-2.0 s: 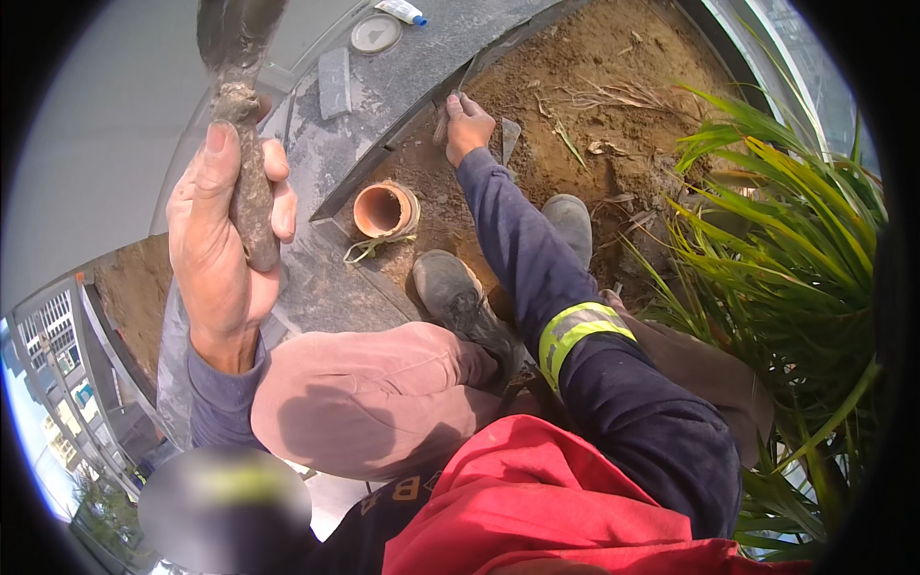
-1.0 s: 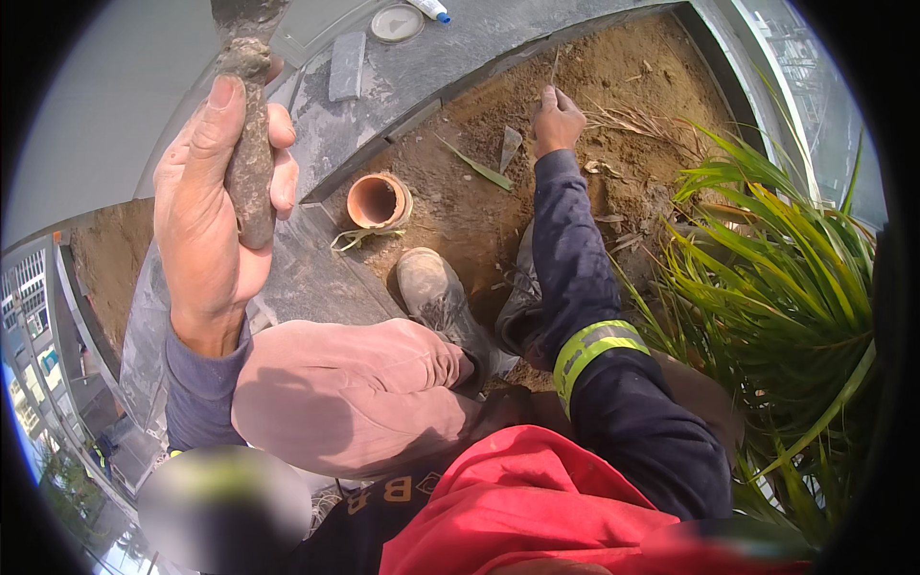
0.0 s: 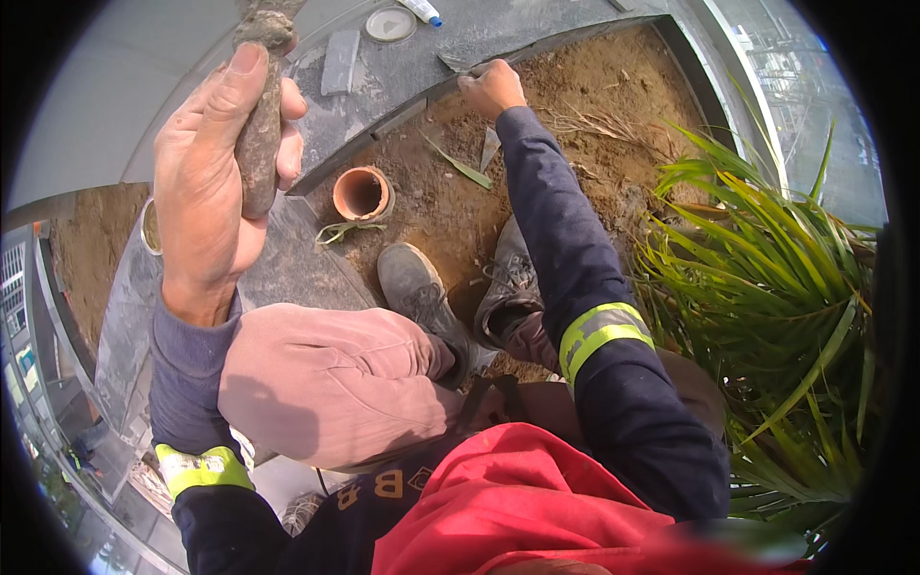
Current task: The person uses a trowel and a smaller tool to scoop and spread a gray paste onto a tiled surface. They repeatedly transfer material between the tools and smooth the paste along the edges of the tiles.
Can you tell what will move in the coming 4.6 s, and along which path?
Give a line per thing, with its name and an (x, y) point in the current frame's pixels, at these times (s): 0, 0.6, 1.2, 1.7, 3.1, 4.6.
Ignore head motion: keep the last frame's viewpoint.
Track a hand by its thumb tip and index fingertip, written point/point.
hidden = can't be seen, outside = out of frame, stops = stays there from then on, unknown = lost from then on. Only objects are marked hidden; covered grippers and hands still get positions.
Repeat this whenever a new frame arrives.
wide-bladed trowel: (263, 72) (265, 51) (294, 44) (295, 54) (158, 207) (250, 125)
narrow putty knife: (464, 69) (540, 75) (486, 99) (499, 115) (549, 88) (386, 40)
left hand: (237, 52)/(287, 79) (238, 59)/(290, 56) (263, 47)/(307, 82) (295, 77)/(312, 88) (195, 273)/(191, 232) (224, 199)/(204, 148)
right hand: (462, 77)/(474, 78) (540, 74)/(538, 67) (485, 100)/(491, 87) (505, 122)/(496, 109) (557, 89)/(547, 82) (448, 48)/(421, 3)

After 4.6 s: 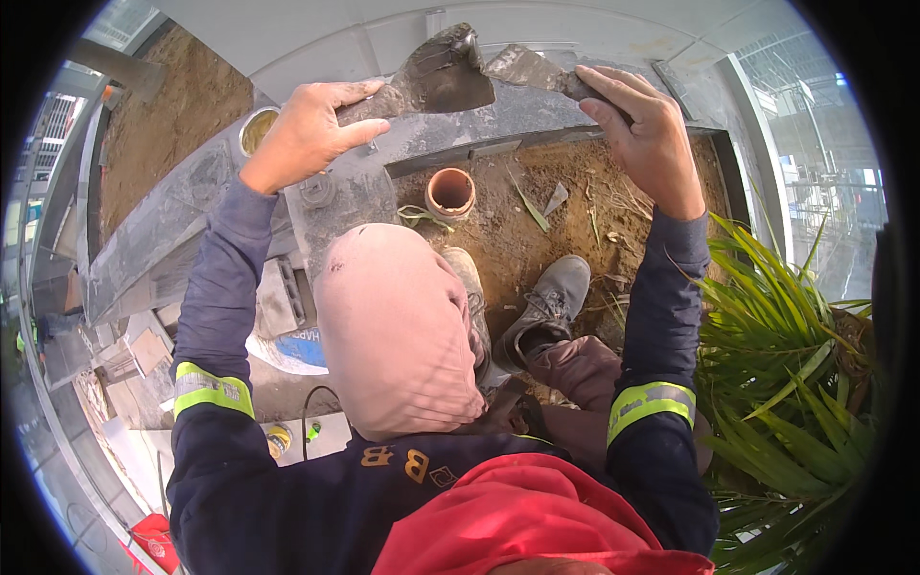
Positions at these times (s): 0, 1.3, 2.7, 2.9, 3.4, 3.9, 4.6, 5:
wide-bladed trowel: (424, 86) (319, 191) (328, 223) (331, 221) (330, 219) (336, 215) stops
narrow putty knife: (553, 78) (552, 154) (615, 141) (610, 139) (548, 135) (603, 155) (575, 153) (550, 160)
left hand: (380, 126)/(372, 84) (328, 227)/(329, 218) (330, 255)/(322, 245) (333, 256)/(323, 244) (331, 253)/(322, 241) (339, 257)/(324, 239) stops
right hand: (588, 98)/(582, 66) (557, 159)/(552, 152) (606, 142)/(615, 148) (604, 140)/(612, 147) (538, 141)/(549, 145) (599, 162)/(598, 157) (568, 162)/(577, 156) (541, 170)/(551, 161)

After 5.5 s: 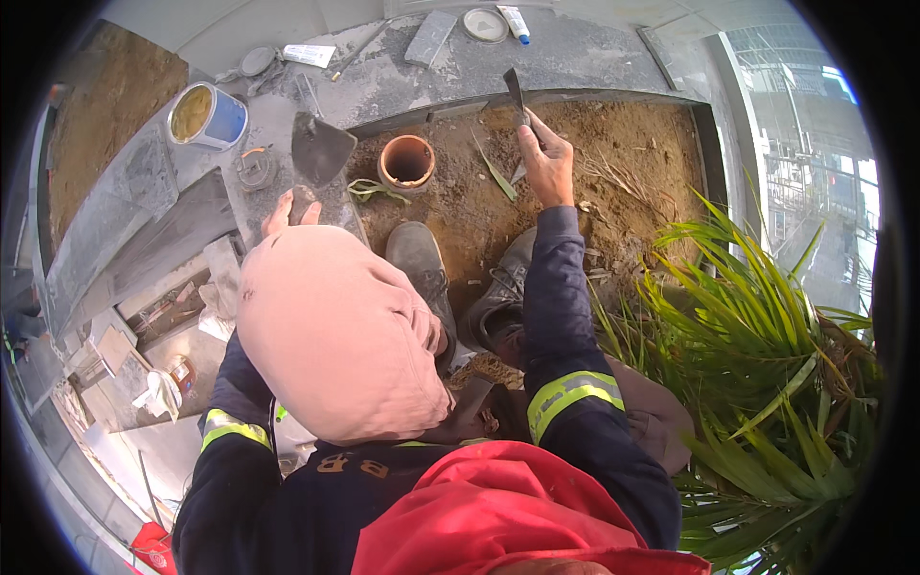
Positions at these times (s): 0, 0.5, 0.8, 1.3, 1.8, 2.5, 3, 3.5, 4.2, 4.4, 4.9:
wide-bladed trowel: (315, 164) (342, 84) (329, 104) (455, 19) (362, 19) (346, 45) (319, 54) (283, 85) (273, 195) stops
narrow putty knife: (519, 108) (428, 48) (437, 64) outside (483, 59) (557, 66) (474, 23) (530, 105) (508, 125) (496, 120) (465, 134)
left hand: (307, 206)/(285, 193) (307, 141)/(289, 102) (311, 159)/(292, 121) (404, 88)/(405, 65) (336, 74)/(351, 124) (321, 107)/(292, 80) (279, 107)/(268, 64) (265, 144)/(246, 119) (275, 224)/(261, 211) (270, 228)/(255, 214) (269, 230)/(253, 219)
right hand: (520, 129)/(525, 112) (451, 76)/(440, 38) (472, 90)/(456, 52) (533, 10)/outside (496, 95)/(477, 67) (585, 86)/(529, 81) (520, 70)/(509, 18) (523, 117)/(526, 91) (505, 131)/(505, 124) (491, 127)/(489, 120) (461, 136)/(468, 132)

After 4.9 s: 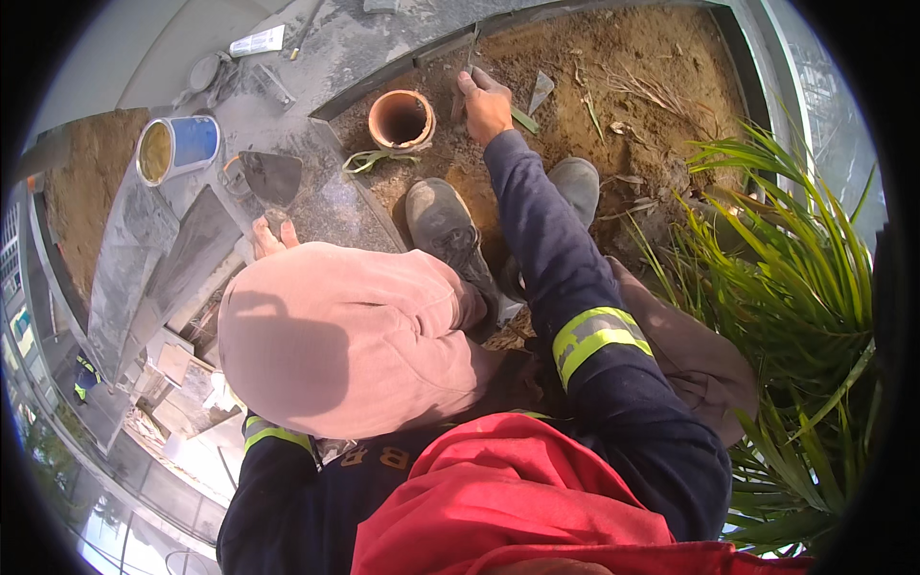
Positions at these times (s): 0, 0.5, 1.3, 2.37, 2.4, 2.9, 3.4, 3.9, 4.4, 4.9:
wide-bladed trowel: (272, 190) (274, 185) (279, 184) (283, 187) (281, 187) (285, 176) (279, 184) (281, 179) (308, 136) (300, 88)
narrow putty knife: (466, 69) (462, 58) (555, 40) outside outside (578, 39) (519, 44) (484, 60) (515, 37) (391, 17)
left hand: (281, 224)/(262, 219) (284, 218)/(264, 212) (288, 216)/(269, 212) (289, 222)/(271, 217) (290, 222)/(271, 217) (291, 210)/(271, 205) (287, 217)/(268, 214) (291, 211)/(274, 205) (304, 181)/(284, 169) (273, 152)/(250, 124)
right hand: (461, 73)/(469, 66) (456, 60)/(459, 57) (554, 56)/(565, 45) outside outside (575, 46)/(566, 40) (511, 54)/(518, 48) (478, 72)/(485, 60) (526, 56)/(511, 44) (441, 33)/outside

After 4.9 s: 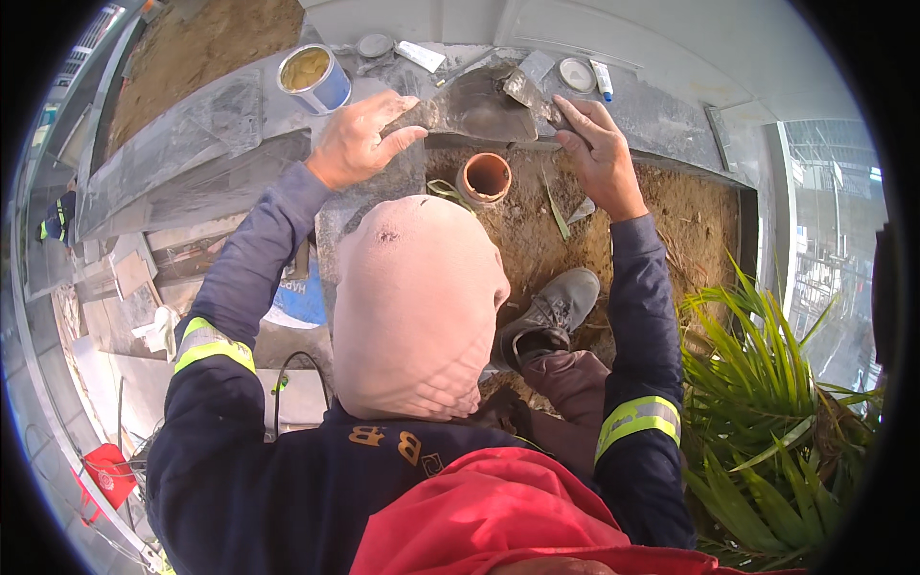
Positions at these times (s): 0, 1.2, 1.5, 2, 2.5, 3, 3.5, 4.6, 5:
wide-bladed trowel: (463, 109) (472, 111) (378, 146) (375, 173) (375, 178) (355, 208) (352, 226) stops
narrow putty knife: (540, 105) (638, 110) (595, 171) (558, 133) (601, 112) (660, 60) (680, 107) (749, 192) (695, 148)
left hand: (420, 135)/(411, 106) (415, 136)/(419, 100) (360, 178)/(345, 161) (355, 198)/(344, 178) (352, 204)/(344, 182) (340, 222)/(337, 199) (330, 234)/(325, 210) (325, 244)/(330, 211) (329, 237)/(327, 213)
right hand: (561, 132)/(556, 98) (646, 132)/(654, 122) (602, 182)/(605, 168) (586, 127)/(575, 120) (605, 119)/(601, 111) (670, 63)/(651, 53) (683, 115)/(667, 114) (751, 183)/(742, 191) (700, 155)/(683, 158)

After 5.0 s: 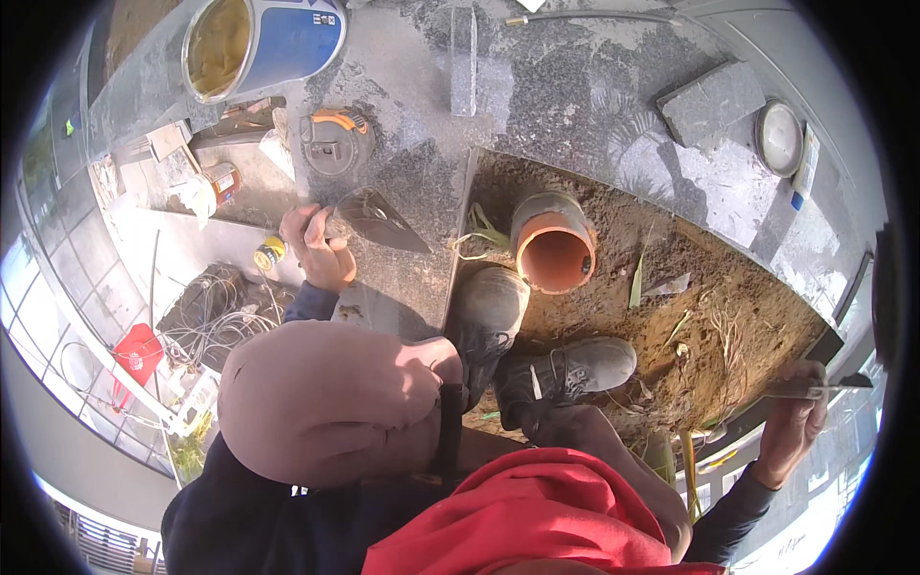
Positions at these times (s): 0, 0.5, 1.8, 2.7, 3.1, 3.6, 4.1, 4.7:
wide-bladed trowel: (364, 221) (383, 178) (386, 159) stops
narrow putty knife: (816, 388) (601, 205) (547, 147) (603, 146) (618, 156) (619, 192) (566, 202) (514, 164)
left hand: (331, 228)/(324, 209) (351, 200)/(340, 181) (373, 185)/(346, 169) (364, 187)/(346, 172) (361, 190)/(342, 174) (359, 190)/(339, 174) (365, 189)/(343, 170) (373, 193)/(348, 172)
right hand: (808, 410)/(801, 371) (639, 235)/(642, 209) (580, 148)/(581, 141) (633, 141)/(629, 127) (648, 157)/(639, 139) (639, 202)/(648, 182) (587, 225)/(583, 205) (549, 162)/(554, 158)

